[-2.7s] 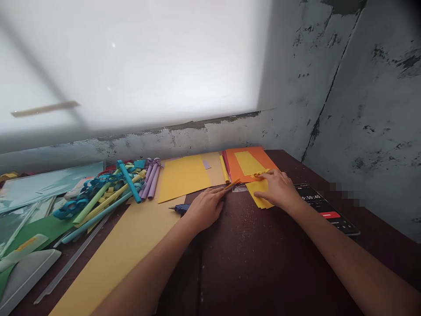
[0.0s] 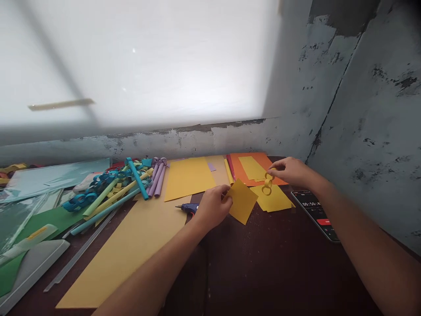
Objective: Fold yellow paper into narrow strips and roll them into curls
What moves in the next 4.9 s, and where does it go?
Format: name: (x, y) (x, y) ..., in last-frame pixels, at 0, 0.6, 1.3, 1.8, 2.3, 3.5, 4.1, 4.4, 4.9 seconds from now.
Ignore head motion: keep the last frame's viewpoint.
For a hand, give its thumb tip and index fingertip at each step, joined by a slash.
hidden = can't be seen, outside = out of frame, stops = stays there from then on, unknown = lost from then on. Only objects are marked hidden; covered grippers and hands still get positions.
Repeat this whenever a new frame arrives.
small yellow paper square: (242, 201) (241, 201) (241, 202) (241, 203) (241, 204) (240, 200) (238, 194) (233, 188) (234, 191)
curled yellow paper strip: (268, 183) (258, 172) (253, 166) (252, 169) (259, 175) stops
left hand: (230, 197)/(235, 195) (229, 198)/(235, 196) (229, 200)/(236, 196) (229, 201)/(236, 195) (229, 201)/(236, 195) (229, 192)/(232, 197) (241, 202)/(241, 187) (233, 192)/(233, 187) (233, 190)/(233, 183)
right hand: (269, 172)/(268, 175) (256, 164)/(258, 167) (252, 157)/(253, 161) (252, 162)/(252, 167) (265, 168)/(264, 171) (242, 185)/(240, 187) (244, 188)/(239, 188) (239, 182)/(237, 186) (238, 185)/(239, 190)

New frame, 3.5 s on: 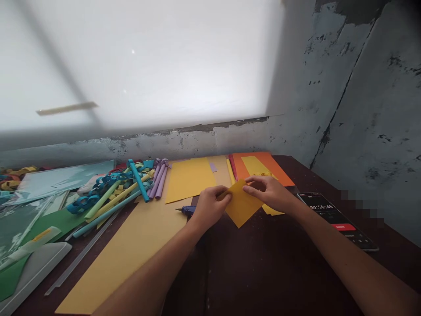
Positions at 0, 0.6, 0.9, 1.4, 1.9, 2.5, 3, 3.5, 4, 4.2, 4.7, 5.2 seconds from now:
small yellow paper square: (242, 203) (239, 197) (234, 190) (235, 193) (235, 194) (238, 196) (243, 194) (244, 218) (245, 220) (244, 219) (244, 223) (239, 219)
left hand: (230, 194)/(233, 199) (243, 205)/(242, 190) (234, 194)/(234, 190) (234, 193)/(234, 185) (233, 192)/(235, 185) (234, 194)/(238, 188) (231, 193)/(232, 189) (228, 217)/(234, 218) (238, 221)/(239, 228) (241, 221)/(238, 229) (241, 225)/(240, 232) (242, 225)/(245, 227)
right hand: (243, 187)/(241, 189) (246, 190)/(241, 190) (241, 184)/(239, 189) (239, 187)/(240, 193) (240, 187)/(240, 193) (242, 188)/(240, 190) (252, 187)/(252, 191) (258, 215)/(254, 211) (253, 215)/(247, 219) (250, 218)/(248, 221) (248, 222)/(249, 225) (248, 224)/(250, 228)

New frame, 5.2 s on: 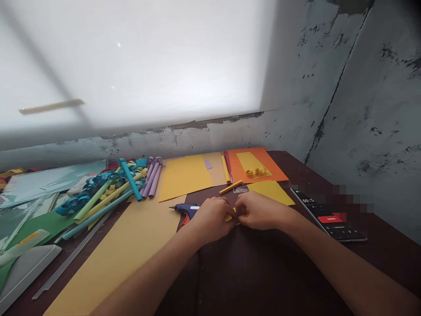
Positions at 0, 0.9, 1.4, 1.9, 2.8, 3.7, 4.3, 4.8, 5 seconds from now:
small yellow paper square: (233, 215) (232, 216) (238, 216) (242, 215) (241, 215) (236, 203) (233, 200) (234, 200) (234, 206)
left hand: (236, 221)/(239, 223) (234, 225)/(238, 223) (226, 227)/(239, 226) (240, 220)/(235, 224) (239, 225)/(239, 222) (234, 197)/(233, 201) (229, 194)/(229, 198) stops
right hand: (242, 220)/(244, 224) (240, 224)/(240, 221) (256, 223)/(246, 220) (260, 219)/(249, 220) (259, 224)/(249, 220) (238, 196)/(238, 199) (241, 191)/(240, 194) (242, 190)/(242, 193) (243, 194)/(245, 198)

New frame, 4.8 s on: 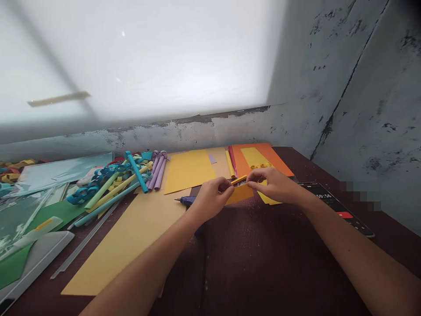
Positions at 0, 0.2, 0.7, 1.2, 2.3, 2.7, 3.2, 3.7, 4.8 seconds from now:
small yellow paper square: (239, 193) (239, 199) (245, 207) (244, 207) (243, 204) (240, 201) (243, 205) (244, 201) (242, 199)
left hand: (234, 187)/(232, 193) (233, 190)/(233, 194) (242, 215)/(242, 207) (241, 214)/(242, 209) (237, 204)/(242, 192) (231, 202)/(240, 195) (234, 206)/(243, 195) (241, 213)/(241, 215) (239, 208)/(237, 213)
right hand: (247, 184)/(247, 187) (248, 188)/(250, 192) (257, 200)/(255, 201) (257, 213)/(250, 204) (246, 195)/(249, 201) (246, 204)/(251, 203) (248, 193)/(259, 199) (249, 193)/(256, 199) (260, 188)/(267, 194)

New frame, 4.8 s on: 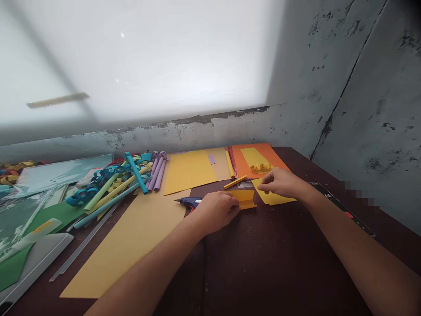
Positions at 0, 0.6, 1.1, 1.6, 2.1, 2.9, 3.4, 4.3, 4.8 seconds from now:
left hand: (239, 209)/(237, 214) (237, 206)/(235, 211) (236, 201)/(235, 205) (251, 224)/(243, 218) (252, 228)/(245, 217) stops
right hand: (260, 188)/(267, 194) (250, 206)/(264, 209) (256, 203)/(261, 209) unknown

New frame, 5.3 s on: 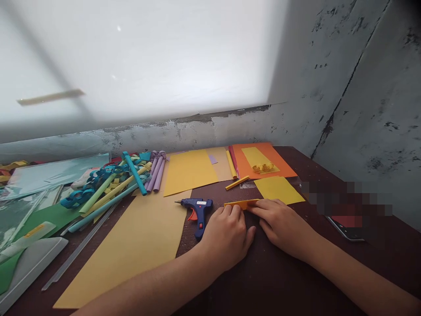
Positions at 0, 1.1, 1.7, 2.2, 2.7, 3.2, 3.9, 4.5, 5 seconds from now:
left hand: (254, 228)/(243, 220) (235, 214)/(230, 223) (234, 212)/(233, 216) (234, 215)/(234, 220) (235, 220)/(236, 224) (237, 220)/(241, 225) (255, 232)/(246, 226) stops
right hand: (264, 217)/(245, 212) (263, 215)/(248, 213) (263, 213)/(247, 209) (256, 212)/(250, 213) (257, 214)/(252, 219) (258, 213)/(252, 218) (261, 215)/(252, 220) stops

